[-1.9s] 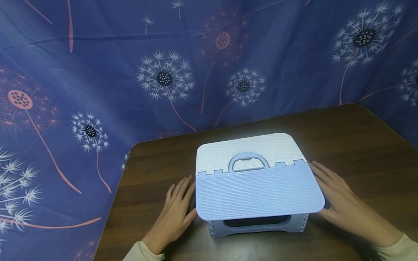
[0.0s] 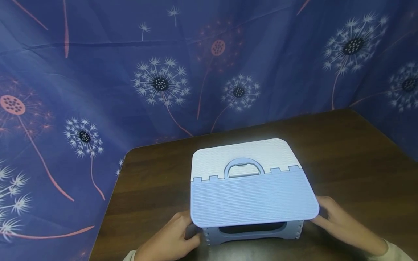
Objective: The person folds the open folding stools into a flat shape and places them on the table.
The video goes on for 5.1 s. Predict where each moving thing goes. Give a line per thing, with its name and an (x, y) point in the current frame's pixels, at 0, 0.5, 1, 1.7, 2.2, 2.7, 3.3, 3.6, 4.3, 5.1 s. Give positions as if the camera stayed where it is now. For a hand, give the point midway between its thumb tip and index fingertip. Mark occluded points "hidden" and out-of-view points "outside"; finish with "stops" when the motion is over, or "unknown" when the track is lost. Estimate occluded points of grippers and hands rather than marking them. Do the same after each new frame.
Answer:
left hand: (214, 224) (223, 225) (223, 225) (221, 227) (221, 227) (221, 226) stops
right hand: (304, 208) (298, 221) (294, 220) (294, 216) stops

